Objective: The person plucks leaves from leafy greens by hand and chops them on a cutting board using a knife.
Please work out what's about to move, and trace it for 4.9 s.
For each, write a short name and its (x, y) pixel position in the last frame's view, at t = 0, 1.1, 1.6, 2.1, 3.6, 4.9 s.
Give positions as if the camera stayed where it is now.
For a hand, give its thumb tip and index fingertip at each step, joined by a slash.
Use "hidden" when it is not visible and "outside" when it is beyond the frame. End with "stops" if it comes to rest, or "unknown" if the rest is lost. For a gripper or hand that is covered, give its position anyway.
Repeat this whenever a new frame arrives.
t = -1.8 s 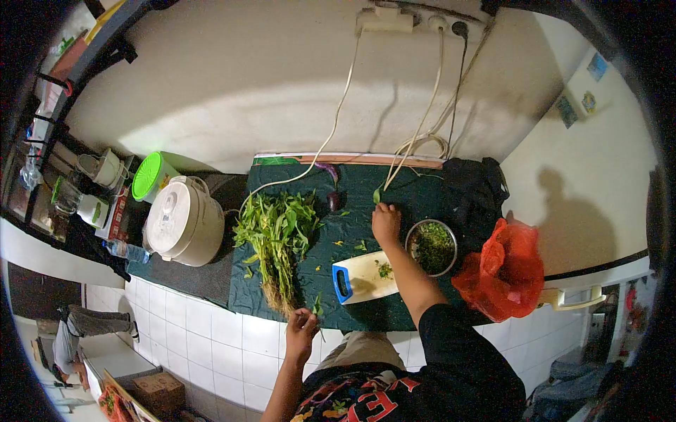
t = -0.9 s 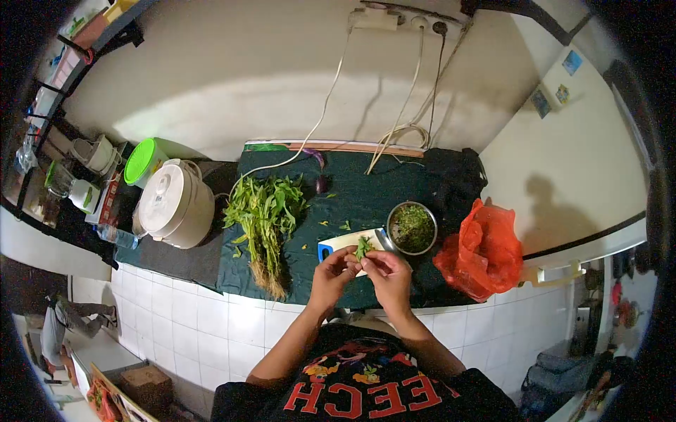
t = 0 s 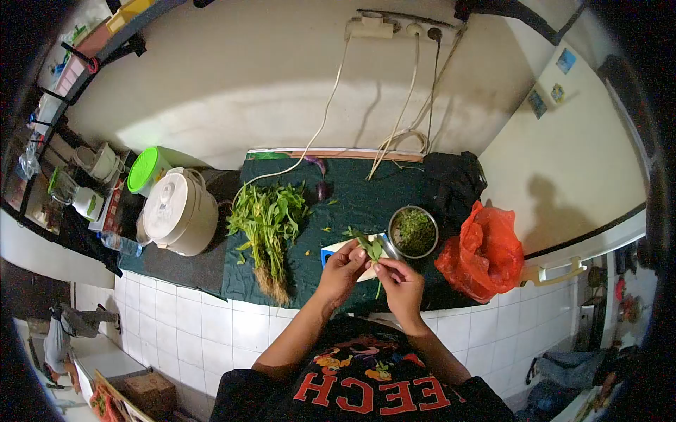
large green leaf with stem: (372, 249) (373, 262) (371, 269) (364, 272) hidden (328, 227)
small sprig of green leaves: (354, 233) (355, 247) (354, 253) (349, 255) hidden (300, 285)
left hand: (362, 251)/(365, 238) (362, 251)/(365, 247) (364, 260)/(365, 249) (356, 264)/(359, 250) (348, 233)/(344, 223) (298, 294)/(293, 280)
right hand: (379, 266)/(381, 260) (392, 277)/(393, 271) (390, 281)/(392, 272) (370, 281)/(371, 271) (392, 259)/(391, 249) (352, 231)/(354, 230)

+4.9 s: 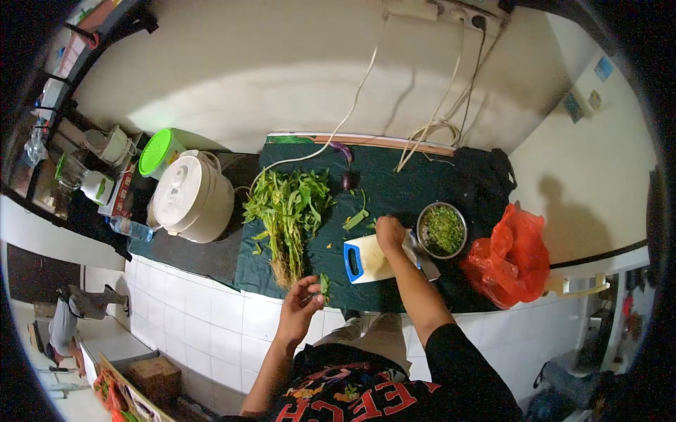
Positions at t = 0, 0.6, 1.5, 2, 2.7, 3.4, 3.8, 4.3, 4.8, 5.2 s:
small sprig of green leaves: (324, 286) (345, 272) (385, 274) (384, 276) (377, 287) (379, 291) (378, 291) (383, 288) (370, 306) (372, 318)
left hand: (322, 297)/(316, 280) (342, 281)/(337, 272) (383, 286)/(379, 270) (383, 283)/(378, 273) (376, 281)/(372, 273) (373, 292)/(376, 284) (376, 296)/(377, 284) (378, 293)/(378, 272) (365, 296)/(363, 278) (374, 317)/(368, 307)
right hand: (378, 225)/(380, 225) (361, 271)/(365, 269) (394, 283)/(400, 277) (390, 291)/(391, 287) (384, 291)/(387, 284) (386, 296)/(387, 281) (388, 298)/(391, 291) (386, 300)/(385, 300) (385, 311)/(389, 299) (377, 326)/(377, 315)

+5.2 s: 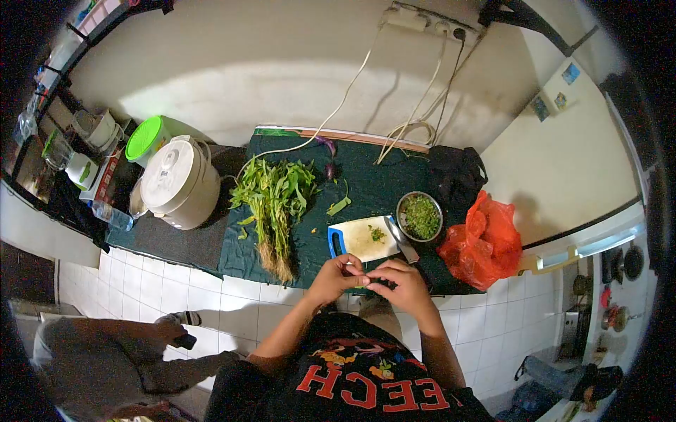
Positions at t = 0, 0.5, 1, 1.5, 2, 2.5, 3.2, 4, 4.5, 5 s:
kitchen knife with black handle: (408, 250) (408, 250) (408, 250) (413, 245) (409, 248) (387, 251) (391, 247) (382, 243) (383, 234) (381, 233)
small sprig of green leaves: (367, 280) (376, 289) (369, 263) (363, 245) (365, 235) (363, 236) (371, 236) stops
left hand: (368, 281)/(361, 271) (381, 296)/(383, 280) (386, 289)/(389, 280) (360, 254)/(366, 248) (361, 237)/(362, 234) (361, 242)/(365, 237) (370, 240)/(370, 237) stops
right hand: (372, 286)/(372, 275) (386, 284)/(390, 284) (392, 282)/(396, 291) (411, 265)/(417, 267) (415, 274)/(423, 267) (388, 275)/(394, 273) (390, 270)/(394, 276) (378, 271)/(384, 276) (377, 258)/(384, 260) (377, 255)/(384, 259)

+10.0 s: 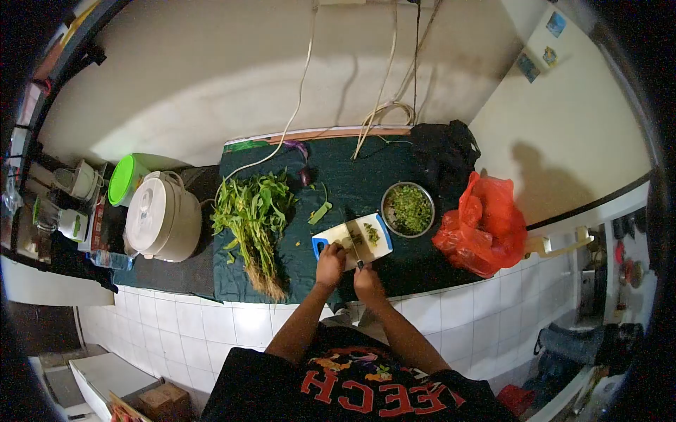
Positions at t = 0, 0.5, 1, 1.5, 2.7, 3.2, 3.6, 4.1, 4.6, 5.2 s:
kitchen knife with black handle: (355, 248) (354, 251) (354, 251) (350, 245) (347, 254) (345, 250) (344, 250) (359, 254) (365, 266) (373, 253)
left hand: (344, 257)/(346, 252) (341, 251)/(341, 247) (340, 256)/(340, 252) (339, 259)/(339, 257) (338, 264)/(342, 256) (338, 262)/(339, 258) (338, 261)/(340, 256) (341, 261)/(342, 256) (332, 237)/(329, 234) (314, 221)/(313, 215)
right hand: (355, 271)/(364, 271) (354, 272)/(362, 272) (355, 271)/(362, 272) (352, 268)/(361, 268) (349, 274)/(356, 277) (346, 269)/(355, 273) (345, 269)/(353, 274) (361, 278)/(371, 280) (369, 289)/(380, 291) (373, 275)/(384, 277)

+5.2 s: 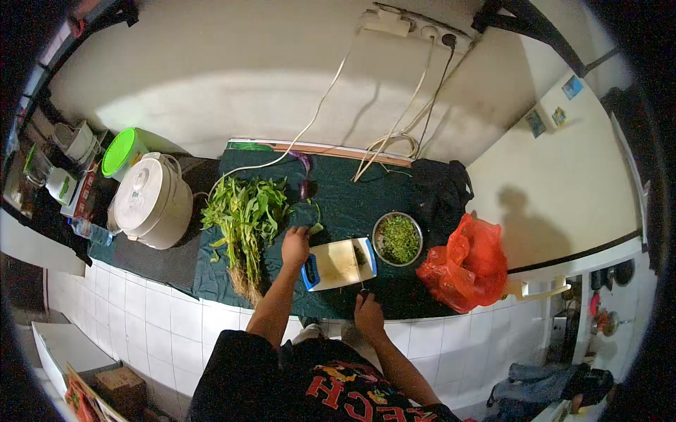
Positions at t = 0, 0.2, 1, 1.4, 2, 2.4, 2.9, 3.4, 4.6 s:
kitchen knife with black handle: (360, 275) (359, 274) (342, 258) (352, 258) (365, 265) (362, 265) (348, 258) (338, 243) (343, 241)
large green leaf with stem: (315, 229) (308, 238) (334, 279) (340, 276) (351, 278) (344, 274) (336, 278) (335, 268) (344, 261)
left hand: (307, 235)/(306, 229) (304, 247)/(302, 237) (328, 280)/(332, 271) (335, 289)/(337, 275) (355, 288)/(347, 268) (348, 279)/(340, 265) (332, 276)/(328, 253) (334, 274)/(333, 248) (340, 276)/(344, 248)
right hand: (357, 297)/(367, 300) (359, 296)/(369, 298) (347, 288)/(346, 270) (354, 289)/(354, 270) (368, 311)/(368, 304) (364, 310)/(358, 300) (342, 299)/(347, 277) (350, 273)/(351, 269) (354, 279)/(359, 271)

